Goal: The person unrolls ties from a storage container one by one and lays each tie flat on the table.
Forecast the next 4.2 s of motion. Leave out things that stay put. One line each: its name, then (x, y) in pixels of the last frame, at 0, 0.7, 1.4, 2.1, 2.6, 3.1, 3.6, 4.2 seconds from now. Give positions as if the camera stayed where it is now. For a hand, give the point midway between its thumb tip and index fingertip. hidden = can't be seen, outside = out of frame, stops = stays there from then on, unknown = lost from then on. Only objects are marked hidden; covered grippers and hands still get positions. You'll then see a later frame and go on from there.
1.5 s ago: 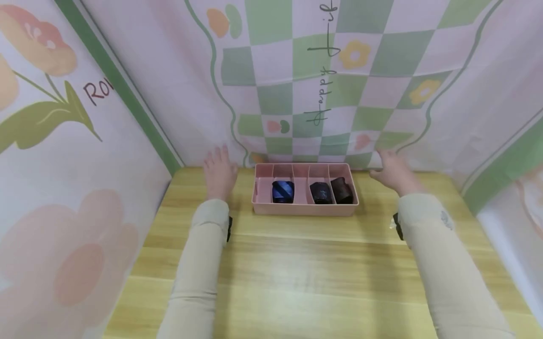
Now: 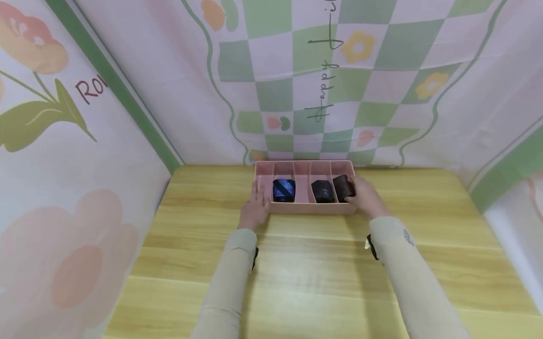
brown floral tie: (344, 187) (340, 189) (341, 189) (346, 189) (347, 185) (349, 179) (337, 187) (325, 193)
left hand: (277, 189) (277, 189) (277, 189) (278, 189) (278, 190) (278, 190) (290, 187) (327, 208)
right hand: (358, 187) (355, 184) (354, 189) (359, 188) (358, 181) (360, 175) (348, 185) (337, 190)

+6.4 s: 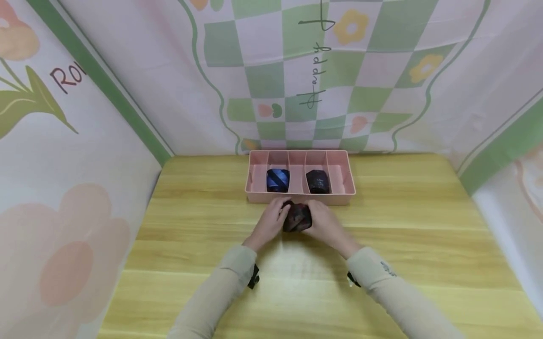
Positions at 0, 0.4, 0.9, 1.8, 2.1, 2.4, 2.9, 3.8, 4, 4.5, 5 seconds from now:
brown floral tie: (297, 217) (291, 218) (283, 216) (274, 214) (270, 215) (268, 215) (267, 216) (262, 216) (261, 217) (253, 216) (248, 216)
left hand: (302, 201) (305, 213) (292, 211) (268, 211) (261, 211) (258, 210) (273, 213) (272, 219) (269, 219) (256, 220) (251, 220)
right hand: (310, 215) (305, 214) (292, 213) (288, 214) (292, 213) (288, 214) (287, 213) (288, 220) (288, 220) (287, 215) (284, 218)

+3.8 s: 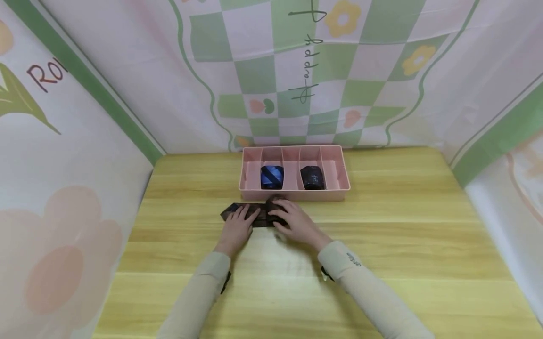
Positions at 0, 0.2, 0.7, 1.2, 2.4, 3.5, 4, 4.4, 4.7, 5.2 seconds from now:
brown floral tie: (257, 215) (256, 215) (247, 214) (242, 215) (241, 215) (238, 216) (236, 217) stops
left hand: (267, 217) (264, 217) (250, 218) (245, 218) (237, 220) (231, 213) (225, 214) (220, 216) (216, 217) (209, 216)
right hand: (283, 217) (283, 218) (282, 213) (279, 216) (289, 210) (290, 215) (292, 216) (304, 213) stops

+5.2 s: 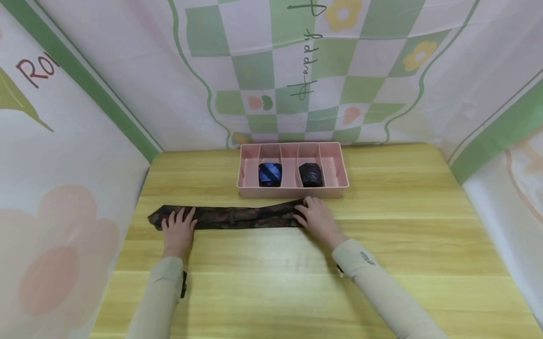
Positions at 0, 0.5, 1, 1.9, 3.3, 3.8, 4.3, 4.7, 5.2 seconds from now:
brown floral tie: (233, 218) (235, 216) (240, 216) (244, 215) (252, 213) (255, 214) stops
left hand: (207, 214) (208, 213) (220, 211) (216, 211) (211, 212) unknown
right hand: (306, 211) (318, 210) (328, 209) (340, 212) (365, 214) (369, 216) (374, 217) (377, 215) (379, 212)

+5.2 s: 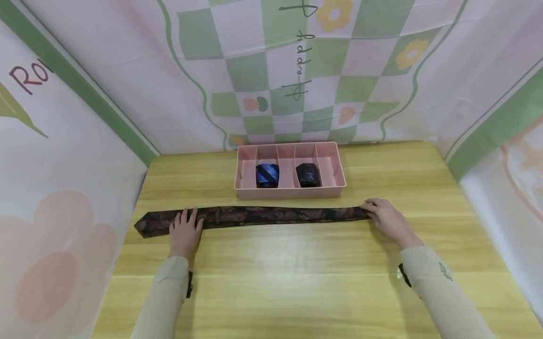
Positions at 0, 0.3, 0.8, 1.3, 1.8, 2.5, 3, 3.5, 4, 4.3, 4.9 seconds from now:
right hand: (377, 210) (377, 208) (379, 208) (385, 207) (391, 204) (392, 204) (396, 194) (388, 176) (357, 164) (337, 167) (321, 172)

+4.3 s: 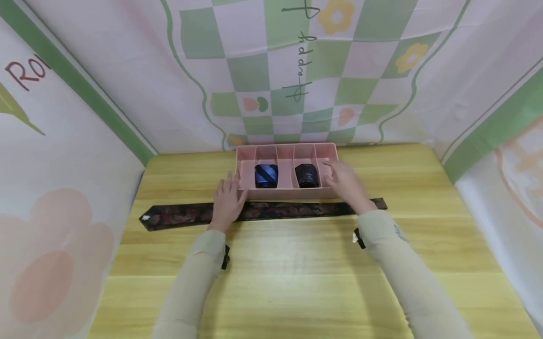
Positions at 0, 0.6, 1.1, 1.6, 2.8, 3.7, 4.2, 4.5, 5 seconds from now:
dark navy patterned tie: (306, 175) (306, 175) (305, 175) (305, 175) (304, 171) (308, 162) (305, 176) (298, 188) (289, 219)
right hand: (336, 168) (320, 173) (319, 174) (316, 175) (315, 167) (322, 159) (316, 169) (306, 187) (297, 214)

